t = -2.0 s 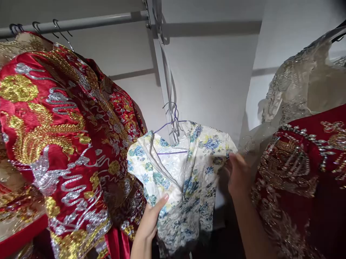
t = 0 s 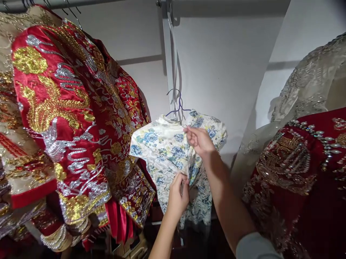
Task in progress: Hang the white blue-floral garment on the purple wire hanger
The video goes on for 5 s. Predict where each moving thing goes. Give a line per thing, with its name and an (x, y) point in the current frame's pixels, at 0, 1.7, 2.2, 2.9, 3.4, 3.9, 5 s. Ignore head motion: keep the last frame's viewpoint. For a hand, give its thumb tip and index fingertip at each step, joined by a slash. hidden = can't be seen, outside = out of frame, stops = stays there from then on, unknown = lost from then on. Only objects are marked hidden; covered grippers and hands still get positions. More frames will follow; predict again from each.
white blue-floral garment: (181, 162) (198, 159) (197, 172) (176, 198) (197, 195) (176, 179) (170, 182)
left hand: (187, 180)/(188, 187) (154, 158)/(155, 153) (175, 167)/(175, 166) (180, 163)/(183, 166) (176, 200)/(174, 204) (162, 123)/(164, 128) (148, 123)/(147, 131)
right hand: (186, 127)/(185, 133) (189, 165)/(191, 177) (199, 166)/(204, 179) (179, 181)/(172, 172) (212, 143)/(208, 141) (191, 132)/(190, 139) (196, 136)/(199, 142)

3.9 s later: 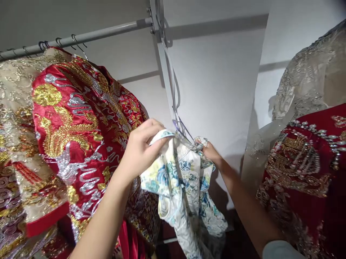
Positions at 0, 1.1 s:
white blue-floral garment: (187, 191) (180, 193)
left hand: (168, 137)/(170, 142) (153, 136)/(153, 144)
right hand: (195, 140)/(195, 146) (201, 143)/(205, 149)

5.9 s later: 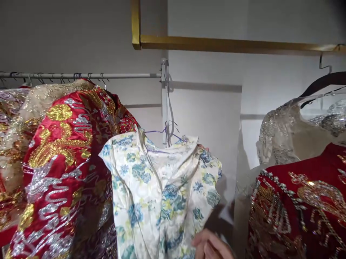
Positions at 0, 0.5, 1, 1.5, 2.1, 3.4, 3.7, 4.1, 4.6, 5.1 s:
white blue-floral garment: hidden hidden (156, 208) (159, 213) (173, 203) (177, 203) (186, 232) outside (176, 250) (161, 232)

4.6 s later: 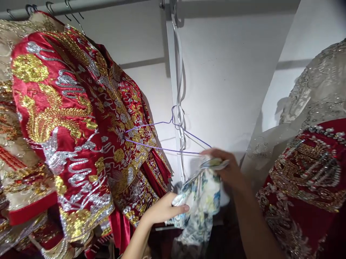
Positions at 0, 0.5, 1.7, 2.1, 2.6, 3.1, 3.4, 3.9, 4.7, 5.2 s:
white blue-floral garment: (201, 201) (185, 189) (176, 171) (179, 177) (175, 177) (184, 163) (194, 179) (189, 180) (184, 228) (187, 197)
purple wire hanger: (169, 138) (169, 138) (169, 138) (170, 129) (172, 128) (174, 108) (181, 120) (140, 109) (168, 199) (191, 146)
left hand: (187, 206)/(181, 212) (155, 167)/(148, 176) unknown
right hand: (206, 164)/(204, 158) (196, 135)/(193, 138) (196, 137)/(200, 138) (195, 136)/(204, 136) (198, 140)/(195, 140) (215, 109)/(213, 111) (218, 121)/(219, 115) (225, 143)/(195, 121) (240, 184)/(229, 185) (244, 162)/(235, 163)

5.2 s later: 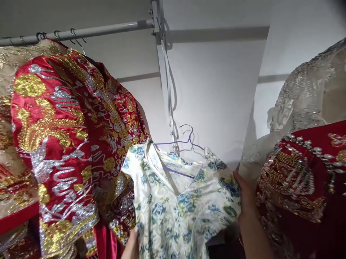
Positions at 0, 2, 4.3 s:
white blue-floral garment: (176, 209) (179, 198) (199, 231)
purple wire hanger: (183, 155) (176, 167) (176, 167)
left hand: (132, 218)/(145, 209) (180, 231)/(184, 238) (203, 212)/(207, 214)
right hand: (232, 171)/(225, 172) (183, 212)/(183, 226) unknown

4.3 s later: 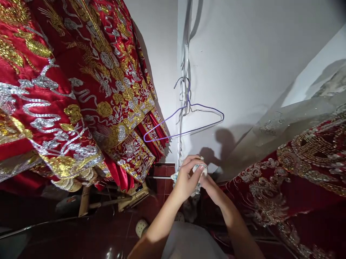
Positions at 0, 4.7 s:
white blue-floral garment: (196, 178) (159, 154)
left hand: (203, 166)/(207, 168) (160, 172)/(162, 163)

